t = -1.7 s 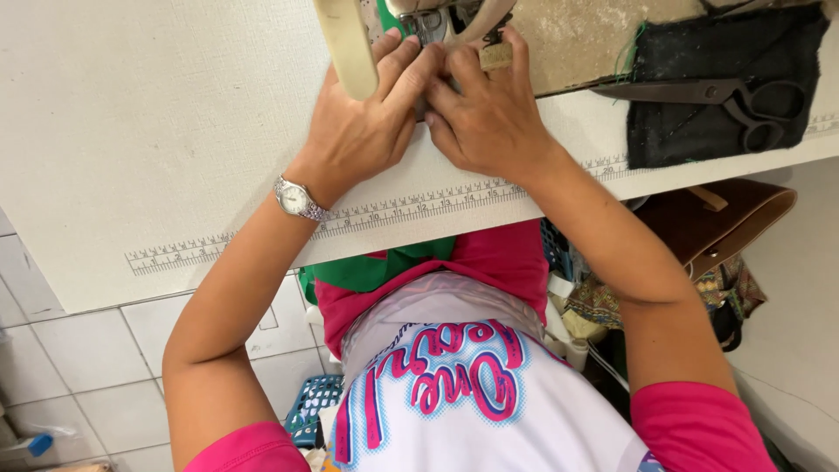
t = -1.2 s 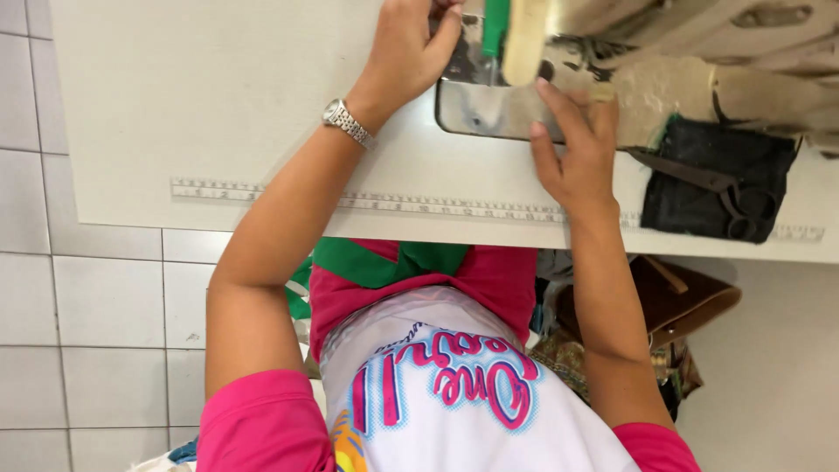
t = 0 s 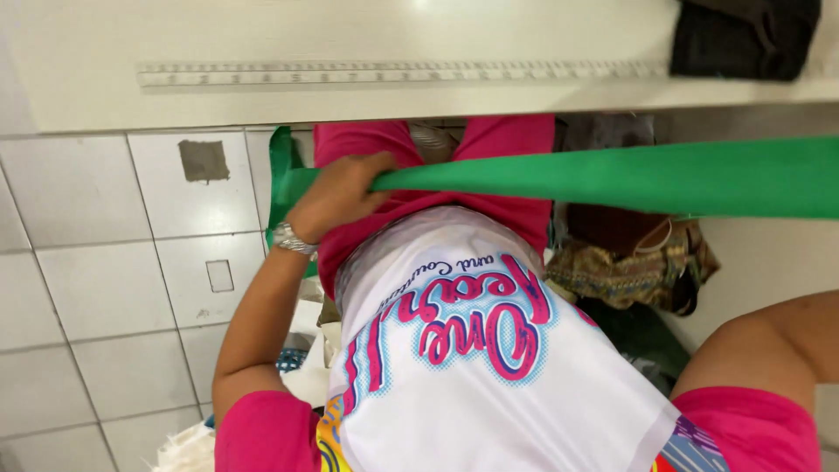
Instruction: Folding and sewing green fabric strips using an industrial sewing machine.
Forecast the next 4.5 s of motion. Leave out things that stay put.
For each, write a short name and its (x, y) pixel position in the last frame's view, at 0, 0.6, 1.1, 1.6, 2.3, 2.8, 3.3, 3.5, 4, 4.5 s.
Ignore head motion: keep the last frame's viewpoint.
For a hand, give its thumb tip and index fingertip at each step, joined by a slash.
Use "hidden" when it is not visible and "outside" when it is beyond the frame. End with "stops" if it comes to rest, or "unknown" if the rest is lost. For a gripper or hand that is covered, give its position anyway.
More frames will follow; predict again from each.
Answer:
long green fabric strip: (551, 176) (519, 179) (677, 181) (695, 142) (820, 192) (680, 74) (470, 52) (444, 49) (445, 53) (442, 58)
dark metal scissors: (747, 13) hidden hidden (825, 84) (767, 46) (737, 27) stops
left hand: (384, 198)/(395, 170) (566, 232)/(488, 234) (666, 189)/(649, 178) (694, 164)/(659, 169) outside (680, 17)/outside (396, 8)/(389, 11) outside (374, 15)/outside outside/(390, 5)

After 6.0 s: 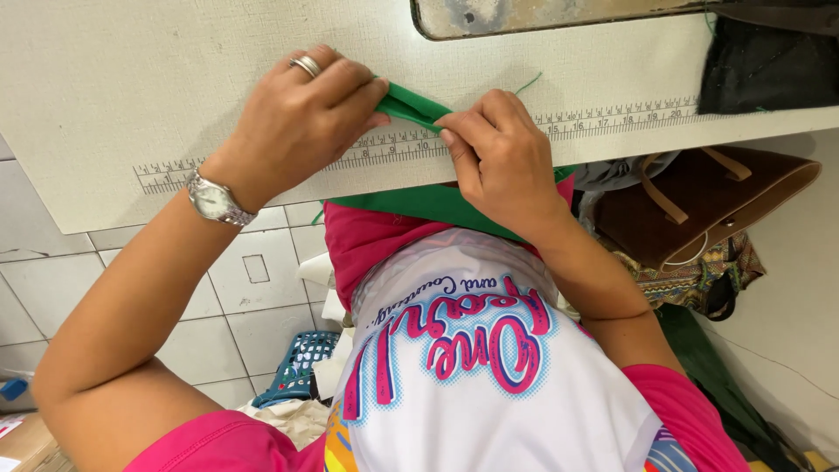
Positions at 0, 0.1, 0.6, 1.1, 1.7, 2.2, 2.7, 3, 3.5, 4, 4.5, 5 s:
long green fabric strip: (414, 108) (412, 109) (404, 114) (403, 115) (485, 114) (496, 69) (497, 73) (515, 73) (520, 109) (489, 232) (483, 200) (472, 242)
left hand: (391, 107)/(379, 89) (388, 107)/(376, 90) (370, 89)/(364, 92) (355, 83)/(350, 86) (499, 53)/(479, 5) (498, 19)/outside outside outside (518, 128)/(501, 107) (469, 302)/(489, 262) (491, 252)/(458, 200) (450, 249)/(453, 236)
right hand: (448, 130)/(441, 126) (447, 132)/(442, 127) (440, 130)/(447, 128) (437, 127)/(447, 124) (485, 124)/(492, 106) (497, 93)/(501, 58) (498, 76)/(503, 41) (502, 29)/outside (530, 165)/(555, 160) (511, 196)/(511, 173) (484, 229)/(501, 223) (512, 228)/(504, 213)

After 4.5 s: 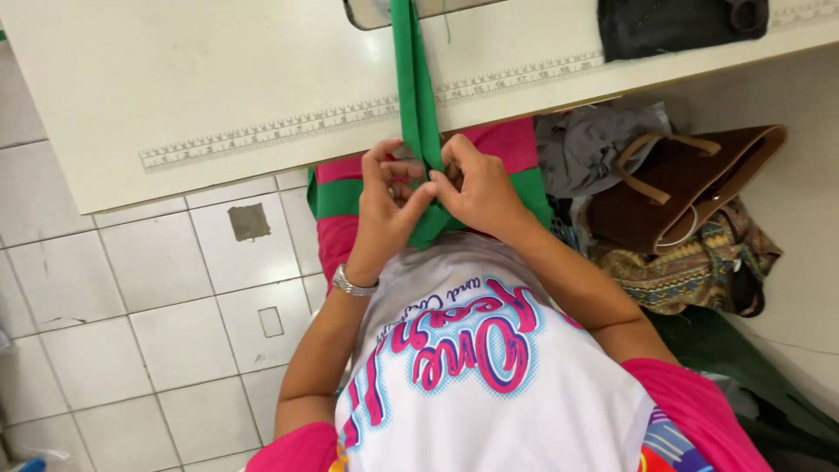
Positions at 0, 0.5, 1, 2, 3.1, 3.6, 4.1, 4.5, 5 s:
long green fabric strip: (422, 144) (414, 177) (418, 163) (422, 87) (407, 51) (421, 58) (368, 140) (431, 156) (444, 162)
left hand: (436, 189)/(399, 145) (399, 193)/(404, 186) (417, 189)/(410, 198) (427, 156)/(422, 145) outside (424, 35)/(390, 47) (364, 197)/(347, 201) (449, 223)/(444, 219) (439, 166)/(432, 165)
right hand: (432, 177)/(445, 168) (439, 148)/(429, 135) (424, 129)/(424, 130) (428, 123)/(430, 127) (411, 5)/(412, 21) outside (457, 155)/(449, 147) (441, 156)/(420, 146) (452, 148)/(435, 147)

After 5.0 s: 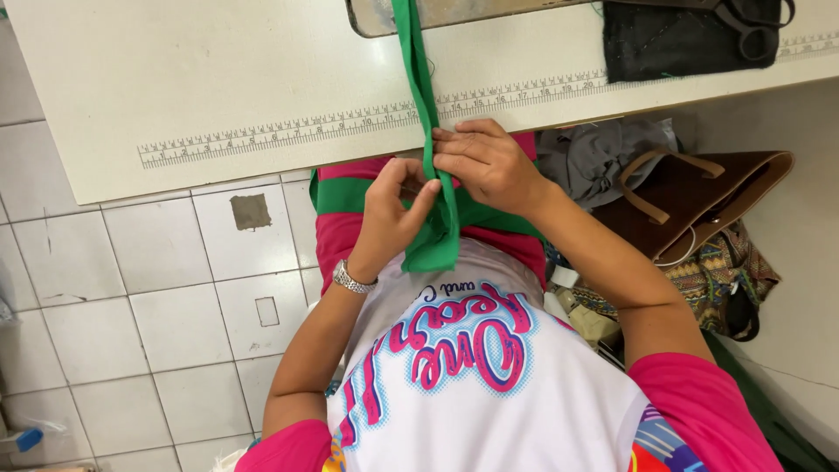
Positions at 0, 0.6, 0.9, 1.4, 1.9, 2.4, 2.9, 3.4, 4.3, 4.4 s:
long green fabric strip: (437, 177) (433, 154) (426, 134) (422, 102) (411, 82) (400, 78) (428, 98) (396, 162) (418, 141) (419, 133)
left hand: (432, 180)/(425, 178) (421, 160)/(422, 151) (413, 112)/(428, 96) (429, 103)/(426, 58) (411, 45)/(418, 24) outside (424, 128)/(406, 127) (415, 195)/(405, 164) (425, 96)/(423, 67) (424, 94)/(423, 71)
right hand: (445, 165)/(428, 162) (436, 154)/(434, 157) (438, 148)/(429, 154) (435, 141)/(421, 144) (421, 80)/(408, 82) (408, 21)/(400, 24) (423, 26)/(405, 13) (411, 129)/(396, 117) (429, 130)/(422, 138) (427, 129)/(424, 137)

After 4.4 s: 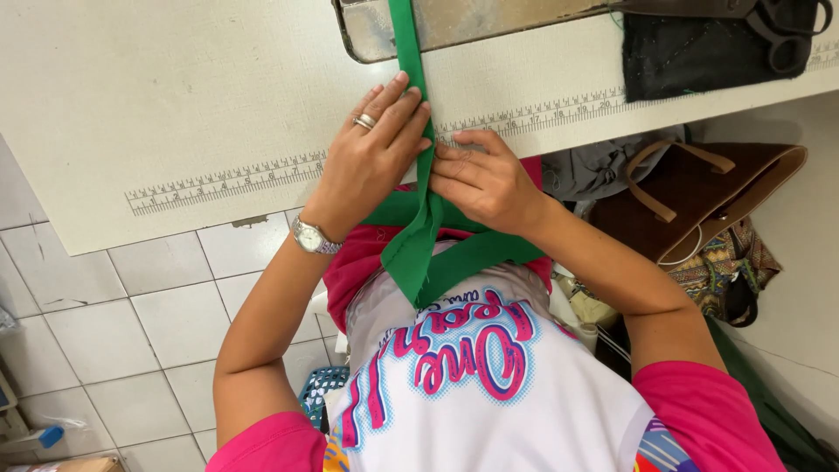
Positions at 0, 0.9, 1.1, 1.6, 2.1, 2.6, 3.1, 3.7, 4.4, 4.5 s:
long green fabric strip: (426, 177) (416, 128) (413, 125) (415, 135) (406, 183) (423, 159) (423, 99) (418, 82) (421, 110) (435, 124)
left hand: (430, 135)/(427, 108) (435, 75)/(429, 44) (419, 55)/(425, 27) (417, 81)/(384, 45) (417, 207)/(402, 188) (426, 202)/(422, 195) (428, 196)/(444, 180) (409, 127)/(429, 112) (401, 71)/(395, 57) (419, 115)/(406, 79)
right hand: (435, 176)/(431, 180) (420, 109)/(417, 116) (419, 75)/(414, 85) (414, 50)/(402, 43) (422, 151)/(422, 133) (435, 171)/(424, 169) (439, 166)/(441, 172) (424, 93)/(426, 103) (408, 34)/(410, 31) (412, 41)/(407, 30)

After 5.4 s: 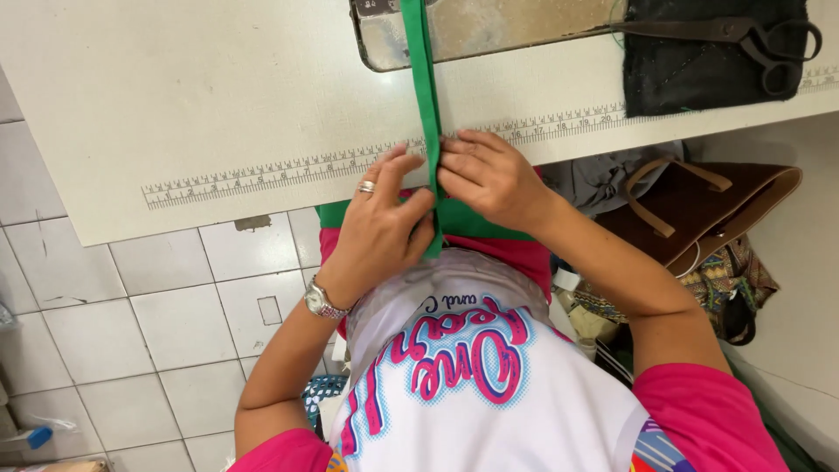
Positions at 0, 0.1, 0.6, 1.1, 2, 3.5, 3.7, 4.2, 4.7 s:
long green fabric strip: (431, 151) (433, 145) (431, 107) (425, 88) (415, 153) (431, 104) (426, 86) (419, 122) (410, 134)
left hand: (431, 209)/(424, 206) (431, 202)/(430, 200) (428, 199)/(445, 184) (416, 140)/(444, 124) (428, 186)/(423, 162) (423, 153)/(441, 129) (417, 122)/(431, 94) (421, 58)/(442, 21) (425, 154)/(404, 125)
right hand: (431, 175)/(430, 172) (435, 175)/(433, 171) (439, 176)/(438, 174) (425, 111)/(433, 117) (435, 105)/(428, 75) (431, 121)/(433, 128) (428, 84)/(430, 93) (425, 53)/(419, 40) (437, 108)/(439, 62)

